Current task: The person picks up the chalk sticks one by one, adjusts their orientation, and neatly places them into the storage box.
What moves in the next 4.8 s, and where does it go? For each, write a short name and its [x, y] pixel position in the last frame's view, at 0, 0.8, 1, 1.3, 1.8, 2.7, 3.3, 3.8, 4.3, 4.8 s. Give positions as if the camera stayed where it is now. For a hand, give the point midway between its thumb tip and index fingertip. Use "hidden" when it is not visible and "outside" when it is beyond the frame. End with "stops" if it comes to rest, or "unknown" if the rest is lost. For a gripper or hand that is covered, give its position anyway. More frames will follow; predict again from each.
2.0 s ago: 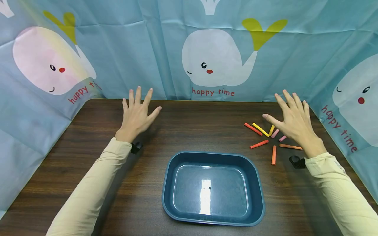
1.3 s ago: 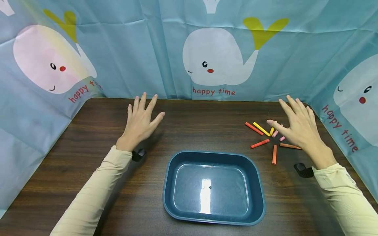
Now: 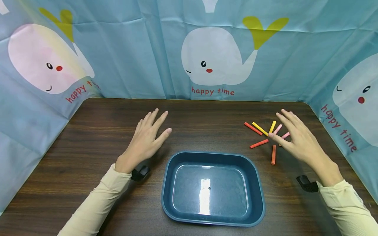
right hand: [272, 125] [276, 133] [277, 134] [277, 138] [276, 144] [275, 151] [271, 158] [270, 162] [270, 162] [270, 158]

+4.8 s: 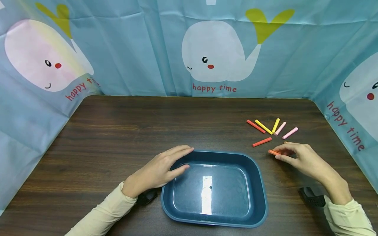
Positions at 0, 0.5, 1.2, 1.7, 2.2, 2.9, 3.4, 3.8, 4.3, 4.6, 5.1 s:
orange chalk stick: [279, 155] [278, 154] [271, 154] [264, 151] [256, 150] [235, 158] [230, 159] [218, 160] [205, 166] [200, 173] [197, 178]
right hand: [273, 157] [274, 153] [266, 152] [258, 149] [252, 148] [229, 154] [223, 155] [209, 156] [198, 163] [195, 168] [191, 174]

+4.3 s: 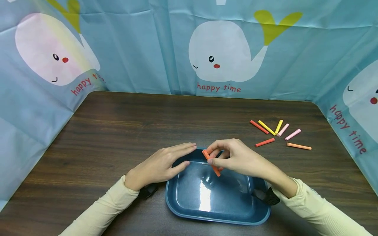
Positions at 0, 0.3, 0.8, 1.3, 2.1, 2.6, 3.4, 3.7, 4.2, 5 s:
orange chalk stick: [211, 163] [207, 169] [203, 175] [197, 182] [189, 182] [179, 182] stops
right hand: [204, 160] [200, 166] [196, 171] [192, 176] [187, 176] [184, 176] [195, 167] [200, 160] [212, 153] [231, 145]

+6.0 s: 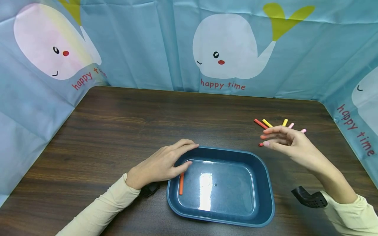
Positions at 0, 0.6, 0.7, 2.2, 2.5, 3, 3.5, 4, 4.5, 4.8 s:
light orange chalk stick: [304, 147] [304, 147] [304, 147] [304, 147] [304, 147] [300, 145] [299, 146] [294, 144] [289, 143] [286, 144]
right hand: [262, 139] [273, 142] [276, 142] [296, 144] [296, 145] [296, 147] [297, 146] [291, 144] [286, 141] [283, 141]

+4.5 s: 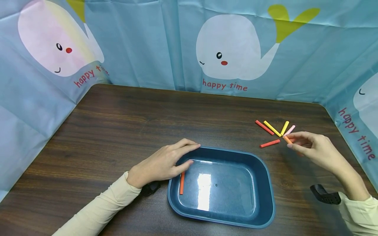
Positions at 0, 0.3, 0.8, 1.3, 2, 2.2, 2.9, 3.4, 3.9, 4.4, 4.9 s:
light orange chalk stick: [292, 145] [290, 145] [284, 144] [277, 143] [263, 144] [259, 142] [242, 147] [231, 151] [219, 161] [212, 172] [208, 178]
right hand: [287, 143] [284, 143] [279, 140] [271, 139] [256, 139] [253, 138] [233, 141] [221, 146] [209, 158] [204, 168] [197, 176]

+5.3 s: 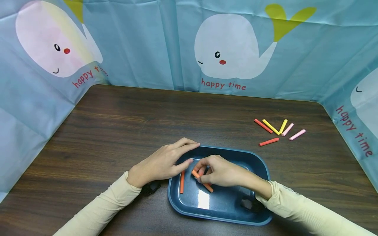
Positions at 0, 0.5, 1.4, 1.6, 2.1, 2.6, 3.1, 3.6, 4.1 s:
light orange chalk stick: [203, 182] [199, 178] [188, 181] stops
right hand: [192, 178] [191, 175] [187, 173] [188, 174] [196, 183] [214, 161] [239, 141] [251, 138] [259, 140]

